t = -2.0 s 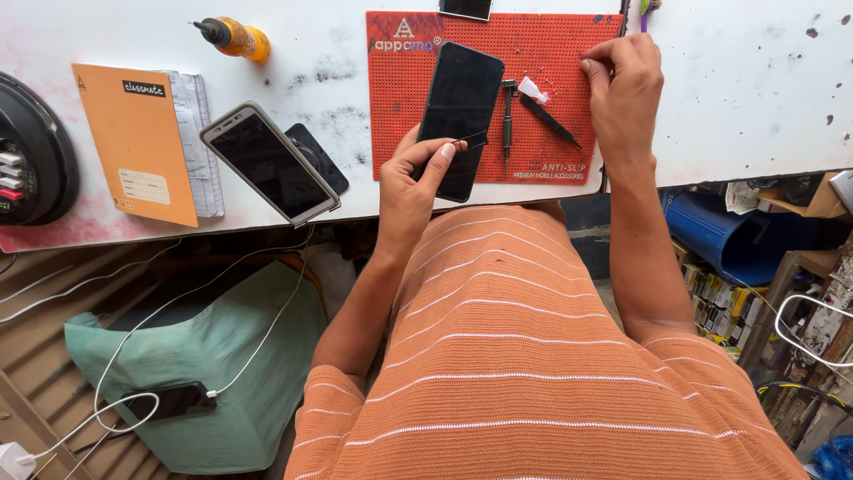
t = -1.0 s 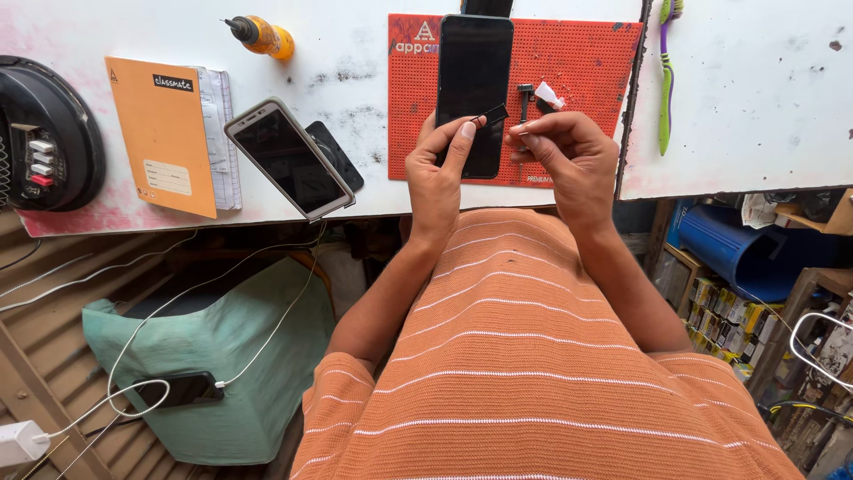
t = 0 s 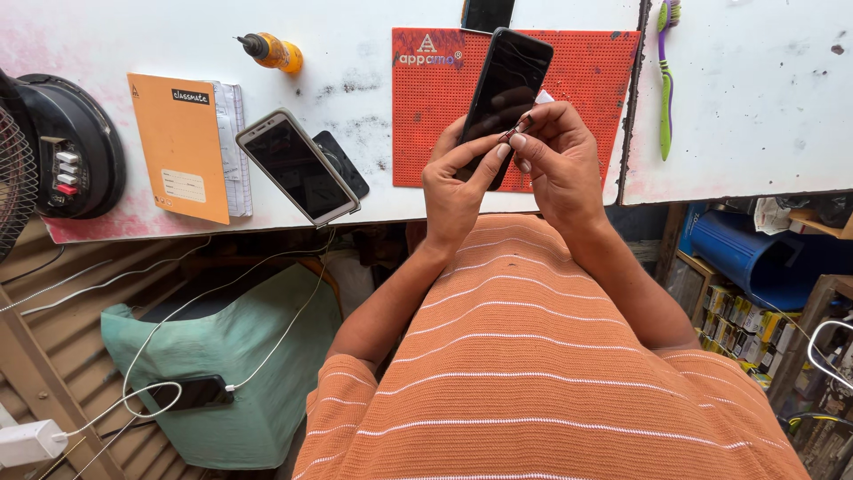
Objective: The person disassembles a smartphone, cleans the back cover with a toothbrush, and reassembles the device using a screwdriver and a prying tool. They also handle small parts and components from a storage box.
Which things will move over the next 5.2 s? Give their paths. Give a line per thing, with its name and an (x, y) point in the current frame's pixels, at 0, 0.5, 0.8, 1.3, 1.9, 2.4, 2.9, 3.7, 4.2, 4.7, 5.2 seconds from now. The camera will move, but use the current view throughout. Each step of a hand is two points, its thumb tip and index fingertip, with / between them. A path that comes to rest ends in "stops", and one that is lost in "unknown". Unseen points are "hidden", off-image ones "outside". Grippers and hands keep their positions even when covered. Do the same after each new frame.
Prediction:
black smartphone: (504, 104) (496, 97) (456, 87) (454, 98) (463, 104) (460, 108) (484, 137) (453, 155) (407, 133) (406, 134) (412, 129)
black SIM card tray: (514, 131) (516, 124) (569, 111) (545, 129) (541, 127) hidden hidden hidden hidden hidden hidden
black tweezers: (562, 134) (562, 134) (562, 134) (562, 134) (562, 134) (562, 134) (562, 134) (562, 134) (552, 129) (582, 133) (579, 126)
left hand: (502, 151)/(503, 133) (486, 134)/(486, 112) (466, 140)/(412, 74) (469, 146)/(417, 83) (482, 143)/(421, 86) (480, 145)/(430, 96) (451, 140)/(451, 123) (458, 162)/(461, 133) (411, 141)/(412, 118) (408, 136)/(410, 116) (414, 129)/(417, 111)
right hand: (518, 137)/(532, 121) (524, 128)/(544, 110) (564, 122)/(598, 105) (543, 141)/(569, 125) (539, 140)/(561, 126) (521, 164)/(526, 141) (557, 156)/(550, 127) (586, 101)/(581, 89) (553, 141)/(559, 119) (568, 137)/(578, 124) (555, 109)/(572, 102)

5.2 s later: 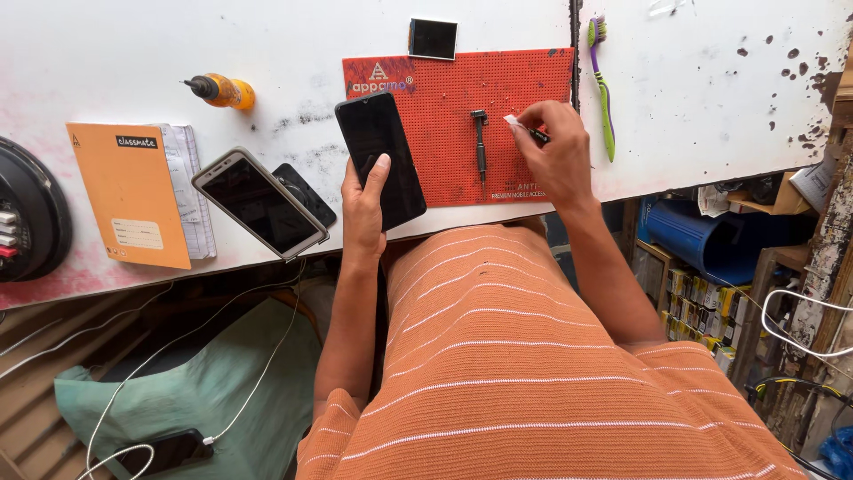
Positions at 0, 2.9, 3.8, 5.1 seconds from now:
black smartphone: (381, 160) (338, 109) (361, 123) (361, 123)
black tweezers: (537, 136) (471, 102) (529, 115) (451, 46)
left hand: (383, 159)/(384, 142) (331, 112)/(316, 105) (342, 134)/(324, 117) (390, 170)/(387, 161)
right hand: (513, 124)/(528, 117) outside (522, 126)/(521, 106) (439, 56)/(450, 47)

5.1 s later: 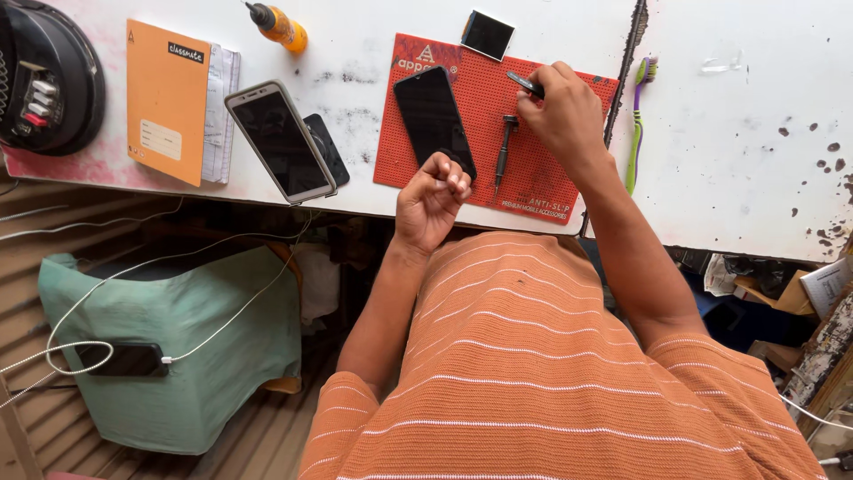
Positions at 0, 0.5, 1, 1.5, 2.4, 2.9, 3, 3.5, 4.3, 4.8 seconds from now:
black tweezers: (528, 85) (535, 166) (543, 114) (547, 105) (524, 107) (541, 190) (593, 149) (553, 117) (595, 126) (553, 132)
left hand: (442, 181)/(443, 172) (442, 153)/(481, 154) (476, 179)/(491, 208) (391, 162)/(385, 170) (424, 165)/(422, 171) (509, 149)/(519, 178) (502, 150)/(513, 182) (494, 182)/(516, 150) (449, 143)/(505, 135) (436, 149)/(489, 141)
right hand: (518, 92)/(531, 87) (517, 160)/(507, 142) (523, 119)/(533, 114) (533, 117)/(543, 112) (522, 114)/(533, 106) (528, 186)/(527, 170) (562, 143)/(561, 132) (543, 122)/(556, 122) (571, 129)/(575, 122) (546, 137)/(556, 133)

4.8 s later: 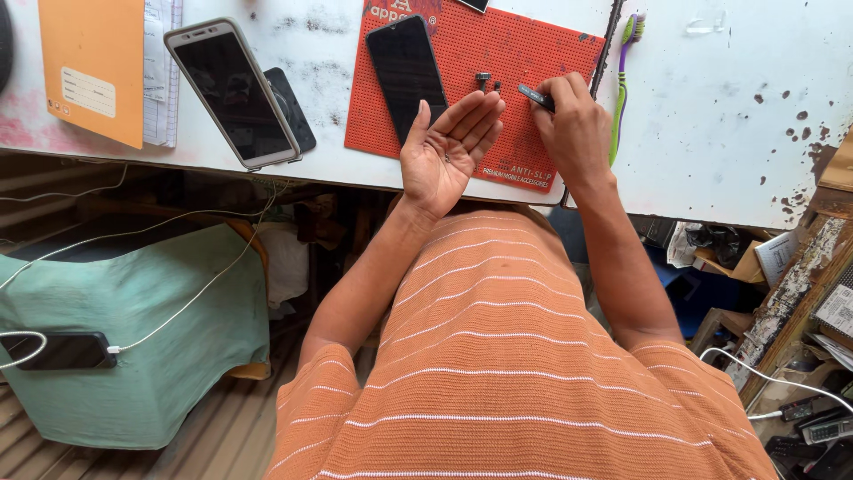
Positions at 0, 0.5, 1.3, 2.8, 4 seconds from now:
black tweezers: (537, 97) (552, 93) (545, 83) (533, 92) (584, 46)
left hand: (420, 102)/(479, 95) (427, 99)/(484, 91) (438, 104)/(487, 104) (440, 109)/(487, 107) (447, 94)/(508, 98)
right hand: (534, 98)/(545, 94) (538, 96)/(552, 95) (535, 86)/(545, 84) (520, 88)/(525, 83) (539, 126)/(555, 93)

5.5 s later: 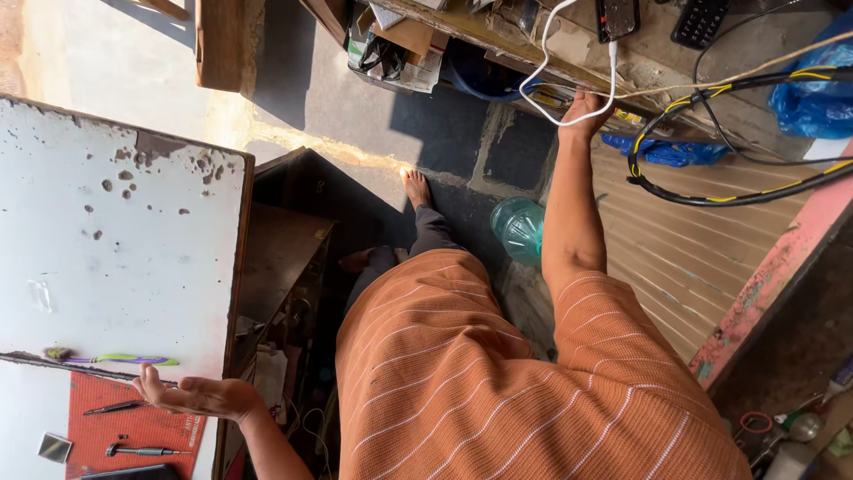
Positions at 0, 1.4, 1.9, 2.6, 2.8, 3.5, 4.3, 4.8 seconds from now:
small black phone component: (123, 436) (123, 436) (123, 436) (123, 436) (127, 435) (153, 427) hidden hidden
left hand: (179, 381)/(151, 365) (179, 325)/(161, 312) (227, 447)/(200, 437) outside outside outside (213, 470)/(225, 438) (371, 297)/(375, 313)
right hand: (600, 57)/(624, 45) (603, 45)/(624, 40) (409, 201)/(399, 198) outside outside outside (225, 475)/(220, 473) (467, 192)/(463, 188)

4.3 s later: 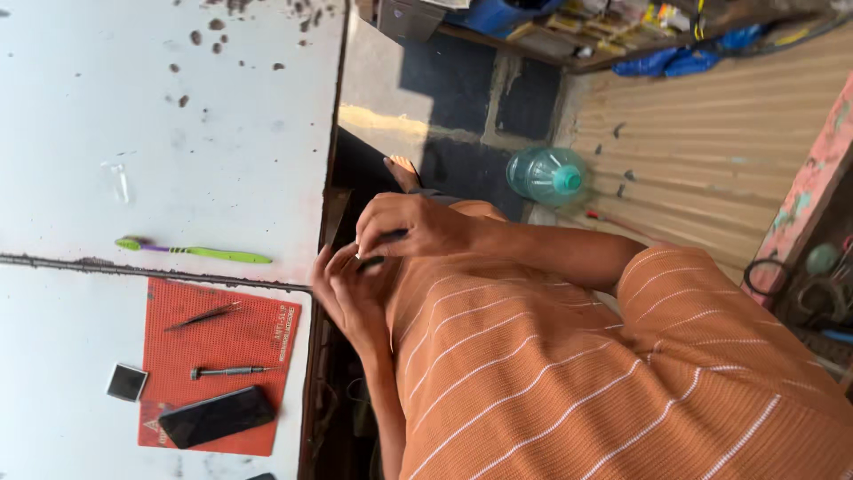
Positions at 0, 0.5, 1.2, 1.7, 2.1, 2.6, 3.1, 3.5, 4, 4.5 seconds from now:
translucent plastic storage box: hidden hidden hidden hidden hidden (612, 6) (606, 98) outside outside outside
left hand: (328, 275)/(329, 253) (439, 166)/(439, 186) (455, 127)/(457, 139) (450, 122)/(452, 133) (462, 137)/(465, 147) (479, 196)/(482, 208) (523, 151)/(518, 161) (427, 92)/(414, 81) (420, 68)/(385, 70) (419, 55)/(380, 65)
right hand: (374, 253)/(369, 249) (548, 66)/(541, 64) outside (628, 1)/(634, 15) outside/(642, 3) (618, 29)/(611, 52) (655, 122)/(638, 112) outside (315, 2)/outside (259, 21)/(281, 9)

